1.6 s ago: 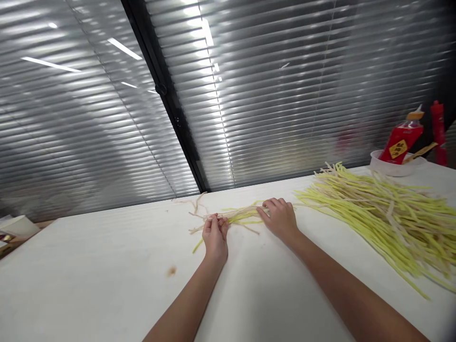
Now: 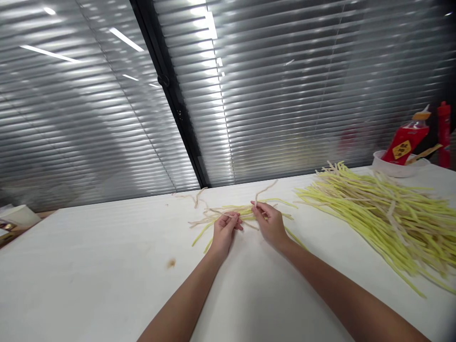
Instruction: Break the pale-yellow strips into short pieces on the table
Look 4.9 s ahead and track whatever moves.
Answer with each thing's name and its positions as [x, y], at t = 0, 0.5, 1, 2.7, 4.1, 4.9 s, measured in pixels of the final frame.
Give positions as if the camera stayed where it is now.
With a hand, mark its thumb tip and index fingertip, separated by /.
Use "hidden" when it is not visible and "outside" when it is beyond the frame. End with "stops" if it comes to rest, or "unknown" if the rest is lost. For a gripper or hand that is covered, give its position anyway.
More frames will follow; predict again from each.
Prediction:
pale beige strip: [256, 201] [238, 214] [235, 214] [247, 221] [248, 221] [252, 221]
right hand: [255, 208]/[251, 203] [248, 220]/[239, 219] [246, 219]/[243, 216] [247, 215]/[248, 216] [246, 217]/[246, 214] [251, 213]/[249, 211]

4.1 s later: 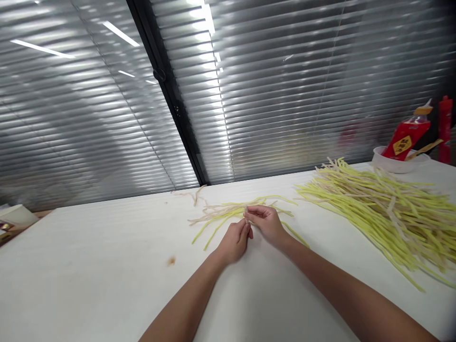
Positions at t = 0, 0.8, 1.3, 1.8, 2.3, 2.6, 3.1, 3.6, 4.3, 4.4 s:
small bunch of yellow and beige strips: [237, 210] [237, 210] [237, 210] [244, 212] [247, 211] [246, 212] [252, 214] stops
pale beige strip: [247, 219] [251, 219] [255, 243] stops
left hand: [249, 223]/[252, 236] [251, 225]/[255, 236] [240, 227]/[246, 221] [241, 223]/[239, 206] [240, 221]/[238, 205] [241, 221]/[238, 204] [241, 222]/[244, 215] [244, 225]/[243, 209] [240, 221]/[234, 207] [240, 221]/[233, 207]
right hand: [246, 214]/[245, 211] [251, 210]/[249, 208] [257, 204]/[254, 202] [258, 207]/[255, 207] [261, 200]/[258, 198] [258, 206]/[254, 200] [273, 192]/[279, 182] [269, 194]/[270, 184] [278, 188]/[281, 179] [280, 187]/[284, 179]

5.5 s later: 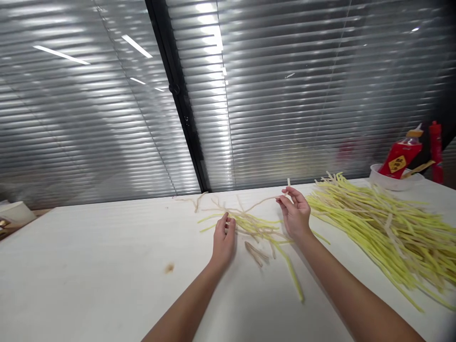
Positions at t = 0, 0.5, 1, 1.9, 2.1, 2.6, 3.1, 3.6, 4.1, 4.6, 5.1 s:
pale beige strip: [255, 205] [254, 213] [255, 211] [257, 204] [259, 207] [264, 204] [268, 231] [263, 238] [261, 242] [261, 241] [256, 238]
left hand: [232, 219]/[229, 212] [230, 217]/[227, 210] [228, 217]/[228, 219] [214, 213]/[214, 211] [218, 215]/[217, 211] [224, 217]/[222, 218] [225, 218]/[222, 219] [221, 217]/[217, 216] [218, 217]/[215, 217] [217, 216]/[214, 214] [239, 234]/[245, 227]
right hand: [283, 196]/[288, 188] [273, 203]/[276, 195] [282, 200]/[285, 191] [297, 195]/[308, 188] [295, 194]/[299, 189] [268, 211]/[268, 204] [259, 219]/[253, 223] [261, 227]/[256, 230] [259, 238]/[254, 235] [259, 238]/[258, 237] [253, 237]/[253, 235]

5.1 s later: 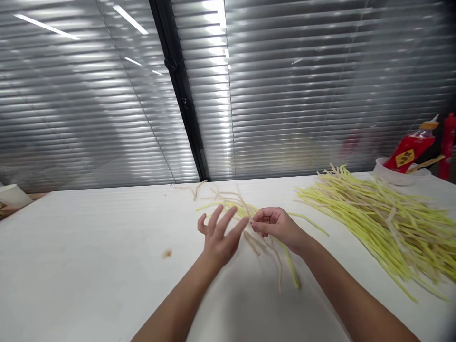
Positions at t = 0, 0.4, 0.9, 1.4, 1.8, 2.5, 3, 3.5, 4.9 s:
pale beige strip: [255, 228] [253, 239] [254, 239] [253, 237] [255, 230] [265, 217] [261, 234] [273, 195] [267, 209]
left hand: [238, 224]/[244, 217] [239, 231]/[248, 231] [242, 232]/[247, 234] [241, 233]/[246, 233] [243, 230]/[247, 225] [232, 222]/[235, 218] [226, 213]/[227, 202] [252, 229]/[254, 226] [244, 221]/[247, 225]
right hand: [252, 227]/[252, 225] [257, 252]/[253, 240] [259, 253]/[254, 242] [258, 243]/[253, 241] [262, 237]/[257, 233] [279, 221]/[276, 221] [259, 224]/[254, 219] [269, 204]/[271, 202] [280, 193]/[278, 193]

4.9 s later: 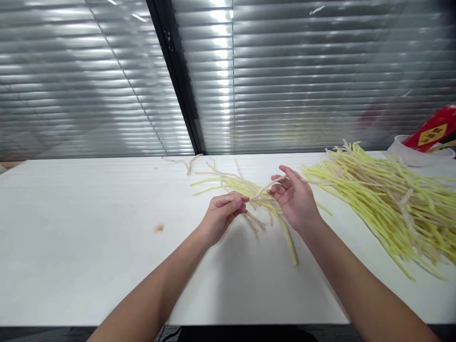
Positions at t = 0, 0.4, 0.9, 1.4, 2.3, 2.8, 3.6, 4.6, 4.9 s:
pale beige strip: [269, 187] [274, 190] [257, 201] [252, 205] [247, 208] [246, 208] [241, 203] [232, 191] [231, 190]
left hand: [242, 200]/[246, 203] [231, 188]/[236, 189] [240, 196]/[243, 190] [247, 209]/[246, 195] [246, 206]/[257, 210] [247, 207]/[256, 210] [231, 191]/[240, 195] [207, 177]/[214, 182] [205, 176]/[211, 180]
right hand: [286, 169]/[283, 168] [317, 157]/[306, 160] [264, 192]/[264, 181] [258, 200]/[256, 208] [246, 213]/[261, 232] [246, 213]/[263, 230] [246, 207]/[245, 219] [252, 194]/[248, 203] [246, 199]/[243, 189]

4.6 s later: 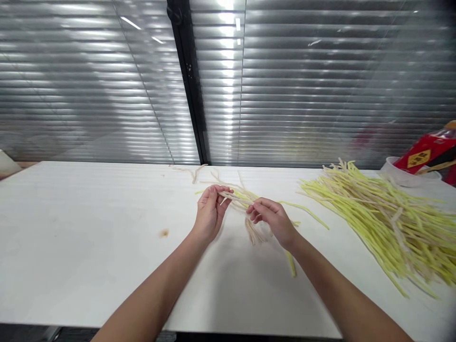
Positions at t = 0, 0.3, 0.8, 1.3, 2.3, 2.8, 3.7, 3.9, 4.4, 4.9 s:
pale beige strip: [237, 200] [236, 199] [234, 206] [233, 210] [230, 209] [237, 220] [241, 215] [242, 214] [243, 212] [238, 207]
left hand: [216, 186]/[222, 191] [214, 185]/[219, 189] [213, 186]/[216, 188] [211, 184]/[212, 189] [211, 186]/[213, 187] [227, 193]/[231, 195] [238, 201]/[245, 203] [239, 200]/[247, 201] [243, 203]/[250, 203] [233, 196]/[236, 199]
right hand: [255, 204]/[251, 212] [250, 209]/[247, 199] [246, 217]/[237, 210] [242, 222]/[238, 212] [243, 224]/[238, 219] [242, 228]/[231, 220] [240, 229]/[244, 236] [240, 226]/[245, 232] [241, 222]/[247, 230] [243, 215]/[239, 215]

